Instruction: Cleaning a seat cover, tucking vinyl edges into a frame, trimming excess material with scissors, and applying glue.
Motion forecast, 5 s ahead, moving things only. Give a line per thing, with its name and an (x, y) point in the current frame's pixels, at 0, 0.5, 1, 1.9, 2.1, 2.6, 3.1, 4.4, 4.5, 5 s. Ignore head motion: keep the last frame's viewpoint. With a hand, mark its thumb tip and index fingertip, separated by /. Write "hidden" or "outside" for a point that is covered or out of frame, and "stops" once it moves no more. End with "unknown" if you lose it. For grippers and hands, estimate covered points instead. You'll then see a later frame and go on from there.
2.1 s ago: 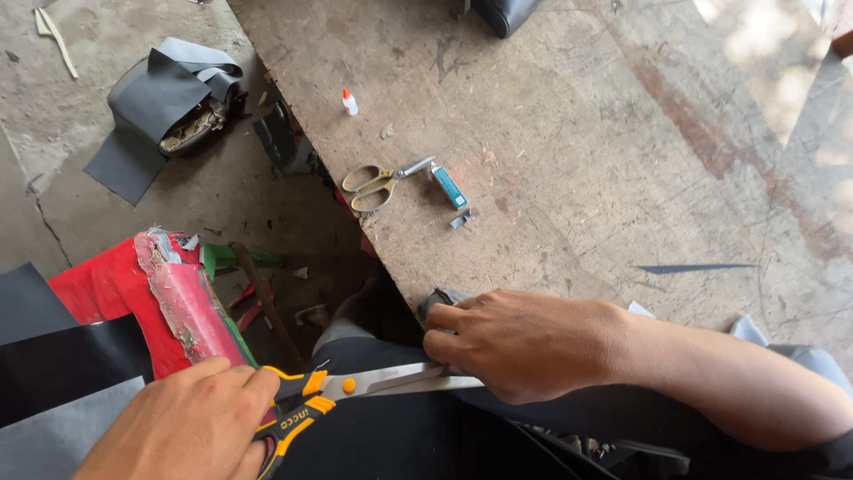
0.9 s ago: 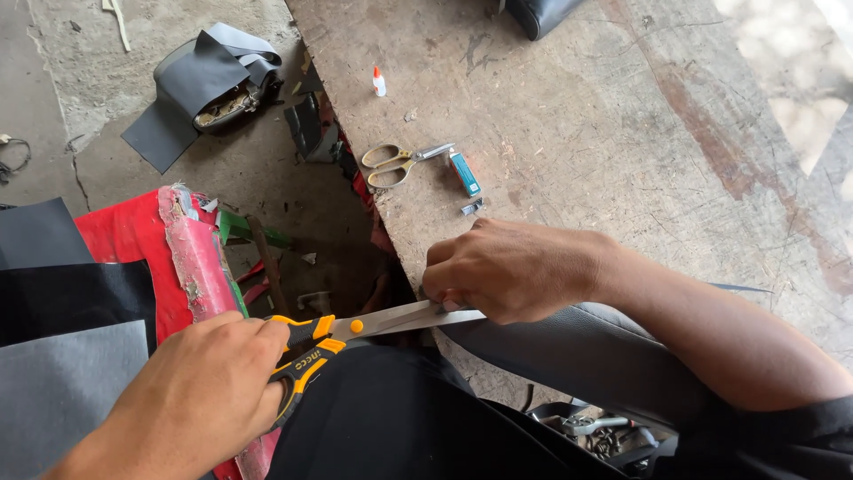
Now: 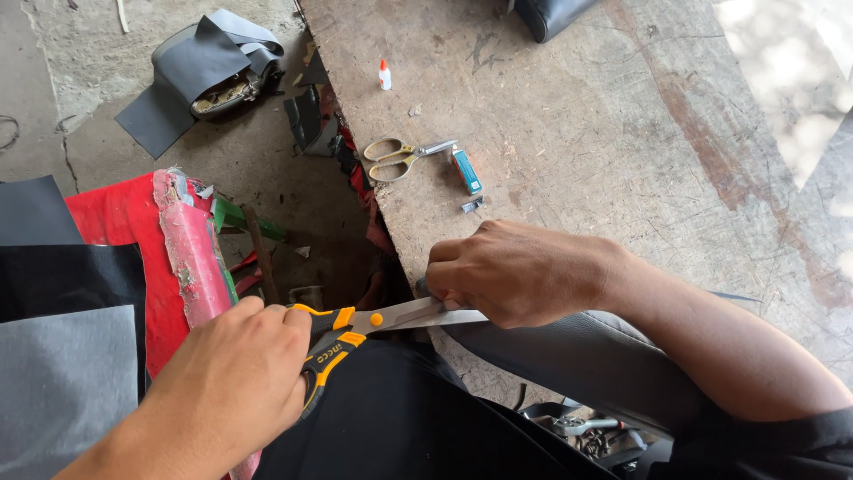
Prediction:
yellow and black scissors: (375, 320) (375, 325) (374, 347) (352, 184) (377, 166) (434, 170) (459, 184) (450, 206) (447, 206) (458, 152)
long grey vinyl armrest: (586, 360) (587, 350) (582, 344) (606, 275) (586, 255) (610, 263) (618, 265) (623, 278) (624, 276) (633, 291)
small triangular vinyl scrap: hidden hidden hidden hidden hidden hidden hidden (415, 317) (418, 320) (456, 329)
left hand: (284, 364)/(286, 355) (291, 382)/(286, 373) (303, 418)/(293, 393) (308, 152)/(323, 139) (348, 121)/(359, 118) (413, 95)/(441, 103) (474, 118)/(461, 119) (465, 125)/(450, 128) (461, 121)/(443, 128) (439, 91)/(475, 92)
right hand: (447, 300)/(454, 306) (467, 279)/(463, 297) (453, 288)/(459, 299) (403, 300)/(471, 267) (423, 267)/(453, 272) (452, 268)/(455, 267) (453, 268)/(458, 256) (464, 261)/(466, 258) (469, 264)/(467, 262) (475, 273)/(507, 273)

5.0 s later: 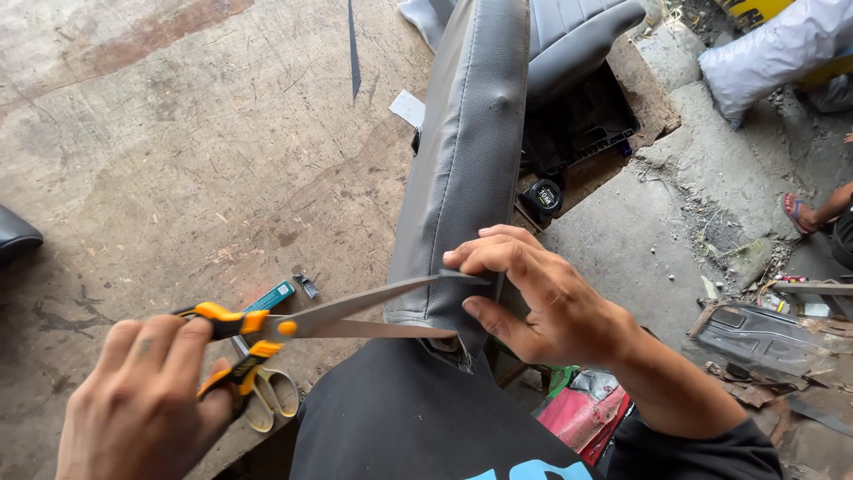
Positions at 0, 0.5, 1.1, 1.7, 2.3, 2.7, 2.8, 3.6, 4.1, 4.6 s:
yellow and black scissors: (287, 328) (185, 339) (210, 349) stops
long grey vinyl armrest: (464, 149) (460, 151) (460, 150) (444, 150) (448, 142) (441, 131) (439, 128) (428, 125) (414, 161) (412, 151)
small white glue bottle: (155, 419) (155, 419) (155, 419) (155, 419) (155, 419) (155, 419) (155, 419) (155, 419) (155, 419) (149, 438)
small triangular vinyl scrap: (460, 276) (394, 235) (311, 183) stops
left hand: (209, 376)/(202, 329) (229, 360)/(225, 392) (234, 378)/(214, 388) (422, 319)/(410, 320) (413, 330)/(414, 325) (439, 350)/(425, 347) (436, 351)/(428, 351) (431, 364)/(420, 351) outside (159, 427)/(146, 442)
right hand: (468, 306)/(469, 277) (459, 324)/(440, 329) (461, 348)/(443, 323) (455, 343)/(433, 321) (456, 345)/(424, 327) (439, 338)/(408, 322) (438, 337)/(406, 319) (425, 331)/(392, 318) (430, 332)/(399, 310) (432, 340)/(421, 320)

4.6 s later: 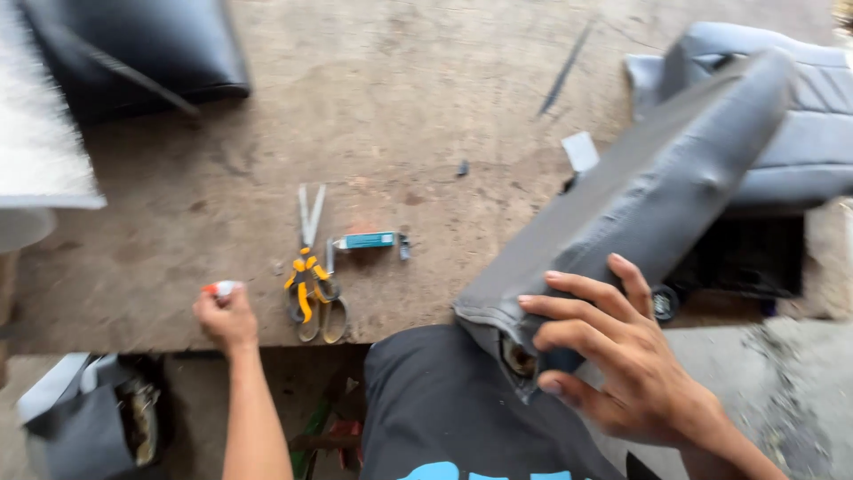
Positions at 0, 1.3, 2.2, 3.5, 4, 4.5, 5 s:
long grey vinyl armrest: (633, 207) (668, 207) (643, 205) (649, 196) stops
small white glue bottle: (227, 289) (476, 377) (517, 374) (522, 369) (514, 364) (517, 356) (514, 338)
orange glue cap: (209, 289) hidden (566, 325) (569, 318) (567, 320) (563, 314) (560, 331)
left hand: (238, 286)/(223, 290) (472, 386)/(471, 366) (514, 398)/(510, 385) (518, 394)/(507, 389) (509, 393)/(502, 384) (511, 387)/(506, 377) (505, 370)/(500, 362)
right hand: (547, 375)/(540, 351) (564, 321)/(537, 325) (556, 375)/(552, 346) (551, 369)/(551, 339) (547, 373)/(551, 338) (542, 372)/(546, 333) (545, 368)/(540, 350)

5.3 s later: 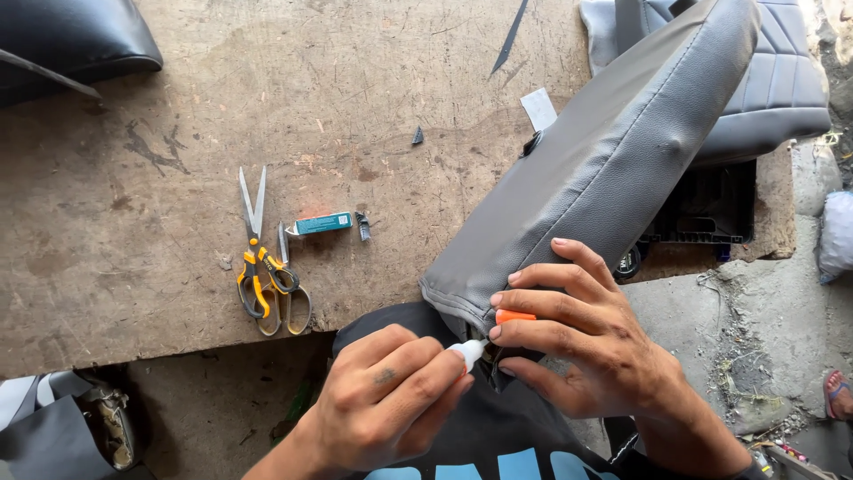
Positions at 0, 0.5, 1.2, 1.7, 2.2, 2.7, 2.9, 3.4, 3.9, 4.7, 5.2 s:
long grey vinyl armrest: (604, 163) (606, 165) (607, 164) (606, 176) (614, 180) (627, 165) (629, 166) (632, 167) (639, 168) (633, 177) (629, 189)
small white glue bottle: (461, 356) (460, 357) (450, 360) (280, 242) (331, 188) stops
orange glue cap: (514, 316) (516, 313) (521, 303) (536, 303) (522, 290) (522, 284) (525, 282) (521, 281) (521, 286) (526, 300) (580, 286)
left hand: (463, 375)/(458, 366) (464, 375)/(459, 360) (451, 373)/(447, 366) (265, 254)/(276, 236) (339, 192)/(330, 179) (325, 223)/(326, 209) (445, 365)/(486, 344) (472, 354)/(485, 345) (491, 350)/(490, 351) (515, 371)/(497, 357) (513, 368)/(497, 356)
right hand: (502, 358)/(496, 334) (505, 362)/(498, 332) (504, 361)/(504, 321) (509, 363)/(520, 319) (503, 362)/(508, 305) (507, 361)/(510, 299) (505, 357)/(510, 297) (503, 362)/(506, 297) (508, 351)/(505, 299) (509, 344)/(509, 310) (561, 339)/(564, 300)

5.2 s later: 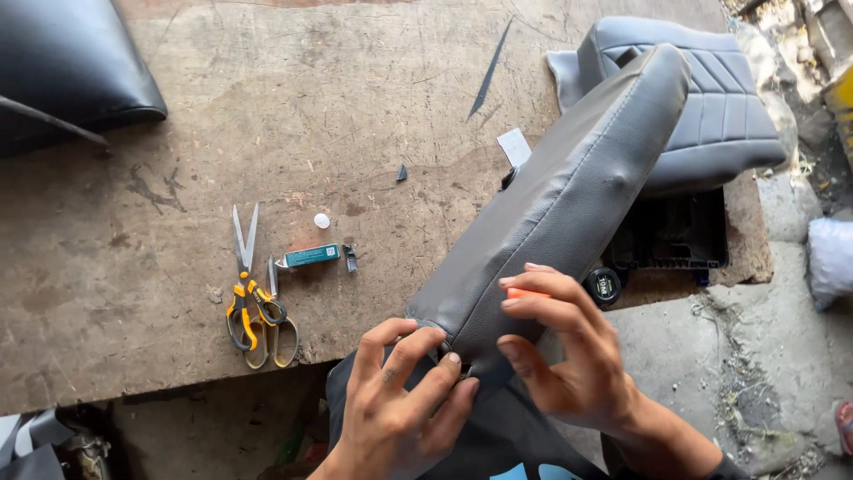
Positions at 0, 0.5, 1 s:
long grey vinyl armrest: (566, 207) (554, 225) (506, 235)
orange glue cap: (525, 293) (500, 200) (384, 161)
left hand: (472, 375)/(457, 365) (475, 374)/(458, 365) (416, 315)/(438, 316)
right hand: (510, 343)/(512, 307) (493, 209)/(488, 193) (392, 156)/(386, 163)

